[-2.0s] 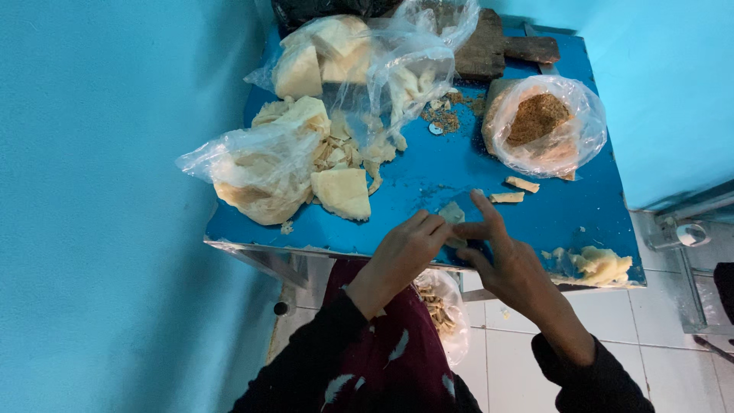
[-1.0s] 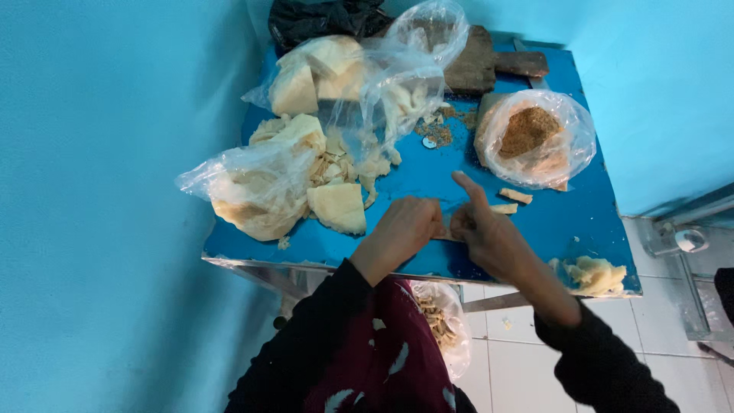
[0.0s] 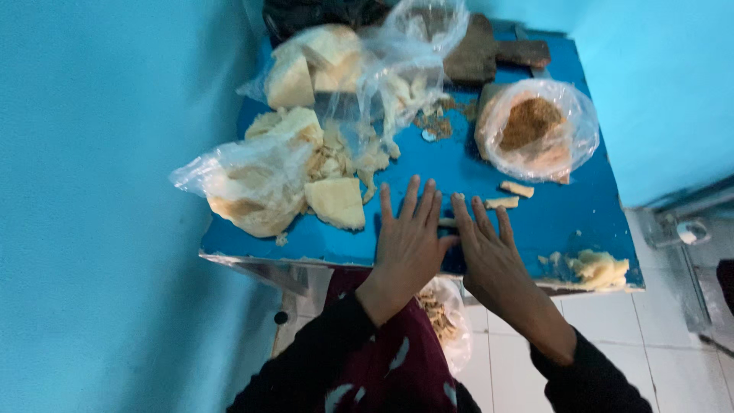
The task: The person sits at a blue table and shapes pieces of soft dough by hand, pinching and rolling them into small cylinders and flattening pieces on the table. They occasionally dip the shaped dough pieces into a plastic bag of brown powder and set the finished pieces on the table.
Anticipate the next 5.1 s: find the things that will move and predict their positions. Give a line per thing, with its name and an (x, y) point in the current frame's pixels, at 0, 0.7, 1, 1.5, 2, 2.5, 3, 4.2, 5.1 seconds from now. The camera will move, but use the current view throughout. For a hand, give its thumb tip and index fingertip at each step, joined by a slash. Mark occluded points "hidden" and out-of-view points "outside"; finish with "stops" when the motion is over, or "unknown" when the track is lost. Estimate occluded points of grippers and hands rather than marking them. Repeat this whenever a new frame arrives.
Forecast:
thin dough wrapper rolled into a cylinder: (447, 223) (520, 210) stops
thin dough wrapper rolled into a cylinder: hidden (351, 190) (415, 202) (447, 229) (458, 236) stops
left hand: (456, 234)/(439, 190) (340, 176)/(337, 174) (407, 200)/(408, 202) (436, 220)/(438, 207) (444, 273)/(444, 246) (444, 273)/(443, 249) (443, 269)/(444, 249) (446, 270)/(445, 248) (433, 244)/(417, 235)
right hand: (478, 254)/(458, 202) (379, 215)/(395, 157) (415, 219)/(451, 153) (463, 232)/(483, 166) (494, 240)/(451, 216) (498, 235)/(454, 217) (490, 230)/(460, 222) (528, 138)/(521, 114) (498, 181)/(508, 160)

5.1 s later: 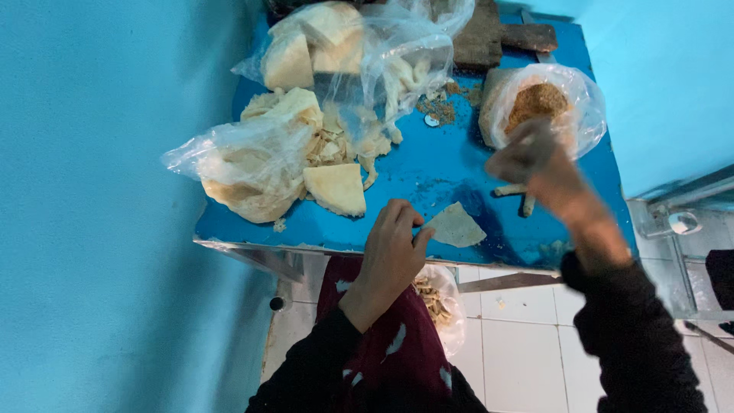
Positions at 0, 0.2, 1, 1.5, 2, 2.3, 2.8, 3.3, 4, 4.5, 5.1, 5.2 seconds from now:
thin dough wrapper rolled into a cylinder: (455, 226) (443, 231) (458, 225) (456, 220) (456, 215) (450, 217) (455, 213) (450, 209) (532, 170) stops
wedge-shaped stack of dough wrappers: (337, 188) (337, 188) (337, 188) (337, 188) (337, 188) (337, 188) (337, 188) (337, 188) (343, 190) (447, 218) (431, 232) (443, 110)
left hand: (432, 233)/(416, 223) (428, 230)/(415, 227) (436, 225)/(436, 220) (442, 240)/(446, 233) (439, 231)/(444, 221) (442, 215)/(442, 214) (433, 227)/(437, 220) (458, 230)/(443, 185) (344, 193)/(335, 167) (396, 227)/(379, 169) (356, 202)/(344, 169) (364, 209)/(354, 178)
right hand: (498, 170)/(510, 148) (450, 228)/(457, 209) (486, 237)/(493, 194) (463, 253)/(471, 199) (468, 228)/(466, 179) (462, 221)/(467, 169) (467, 221)/(466, 179) (473, 241)/(463, 195) (532, 171)/(535, 140) (466, 224)/(448, 157) (435, 205)/(424, 156) (435, 148)/(442, 92)

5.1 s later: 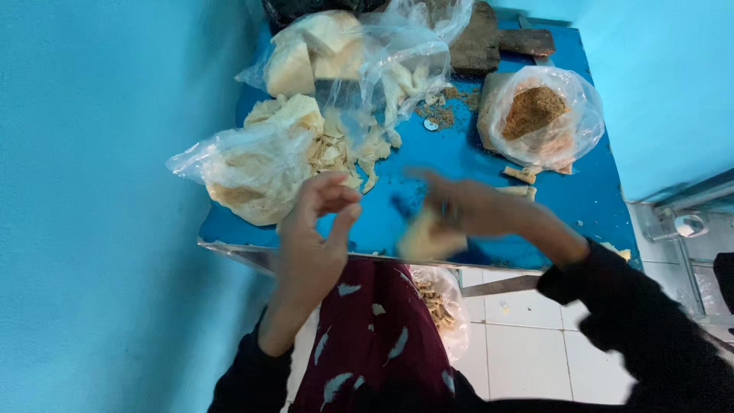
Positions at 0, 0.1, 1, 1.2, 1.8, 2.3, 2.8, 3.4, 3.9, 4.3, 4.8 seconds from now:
wedge-shaped stack of dough wrappers: (431, 236) (443, 116) (405, 210) (406, 215) (413, 226) (370, 212) (354, 207) stops
thin dough wrapper rolled into a cylinder: hidden hidden hidden hidden (423, 224) (465, 221) (435, 233) (440, 232) (439, 230) (446, 230) (531, 205)
thin translucent dough wrapper: hidden hidden hidden hidden hidden hidden hidden hidden hidden (432, 232) (365, 202)
left hand: (356, 206)/(344, 174) (365, 214)/(355, 183) (379, 209)/(399, 208) (387, 216)/(406, 214) (416, 231)/(417, 216) (372, 205)/(337, 174) (438, 234)/(426, 208) (441, 241)/(423, 223) (439, 241)/(423, 221) (435, 240)/(425, 218) (351, 193)/(345, 181)
right hand: (436, 210)/(424, 161) (435, 154)/(441, 99) (413, 224)/(427, 163) (419, 225)/(432, 168) (431, 224)/(444, 175) (480, 200)/(479, 177) (457, 233)/(468, 202) (458, 236)/(477, 205) (459, 238)/(476, 211) (459, 235)/(478, 205) (532, 207)/(575, 170)

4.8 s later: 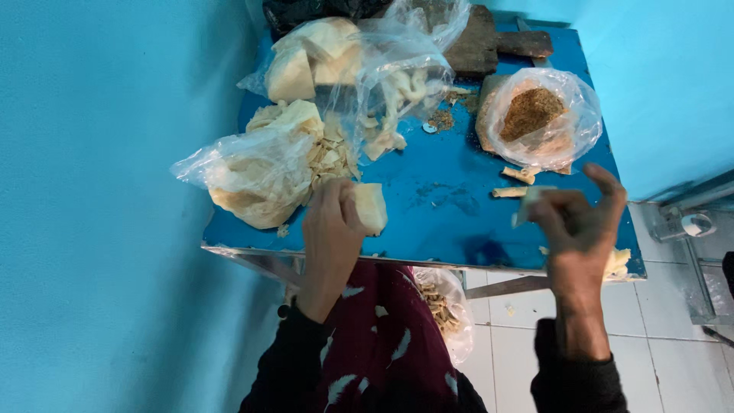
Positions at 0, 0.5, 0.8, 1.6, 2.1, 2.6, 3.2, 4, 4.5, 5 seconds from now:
thin dough wrapper rolled into a cylinder: (531, 205) (460, 238) (455, 248) (456, 247) (456, 252) (454, 253) (455, 248) stops
left hand: (353, 195)/(346, 183) (443, 267)/(445, 256) (430, 274)/(438, 261) (432, 274)/(442, 264) (426, 278)/(440, 266) (425, 278)/(439, 267) (424, 277)/(437, 265) (428, 271)/(439, 260) stops
right hand: (533, 207)/(574, 170) (511, 254)/(481, 217) (498, 265)/(471, 223) (477, 255)/(454, 232) (572, 272)/(565, 238) (577, 308)/(565, 260) (506, 254)/(478, 232) (492, 252)/(475, 228) (504, 226)/(468, 208) (456, 249)/(446, 226)

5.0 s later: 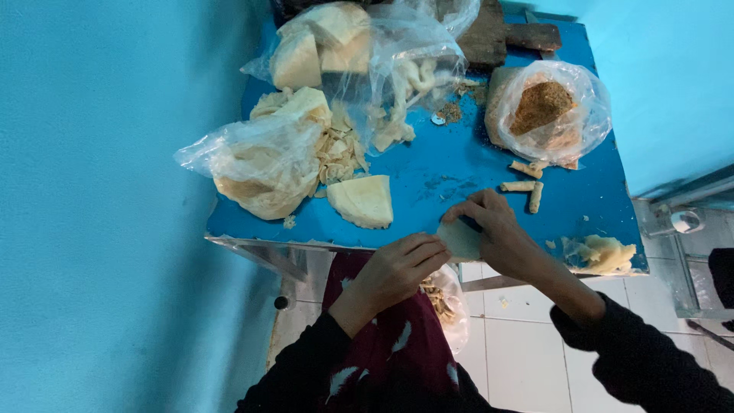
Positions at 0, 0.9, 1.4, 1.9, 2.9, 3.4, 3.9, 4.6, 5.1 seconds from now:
left hand: (433, 267)/(444, 254) (427, 266)/(440, 255) (427, 266)/(435, 257) (426, 265)/(429, 260) (430, 264)/(440, 246) (437, 264)/(445, 248) (440, 253)/(444, 245) (432, 244)/(434, 239) (429, 265)/(429, 254)
right hand: (458, 244)/(449, 222) (540, 124)/(538, 108) (508, 123)/(530, 86) (459, 236)/(470, 212) (485, 251)/(489, 211) (462, 280)/(468, 225) (457, 246)/(456, 200) (472, 243)/(461, 196) (465, 256)/(468, 210)

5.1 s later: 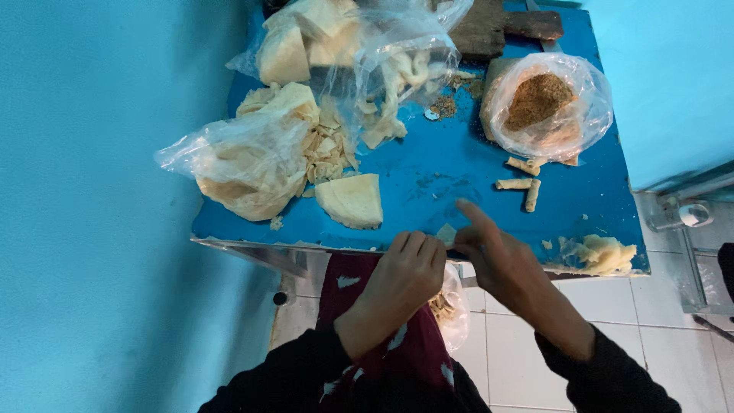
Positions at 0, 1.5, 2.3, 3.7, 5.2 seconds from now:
thin dough wrapper rolled into a cylinder: (448, 241) (514, 175) stops
thin translucent dough wrapper: hidden (384, 178) (456, 242) (456, 242) (459, 247)
left hand: (427, 263)/(427, 252) (340, 229)/(346, 204) (439, 264)/(449, 254) (436, 263)/(444, 245) (442, 267)/(439, 256)
right hand: (464, 254)/(467, 207) (400, 175)/(404, 145) (607, 287)/(576, 244) (505, 237)/(476, 214) (512, 109)/(531, 71)

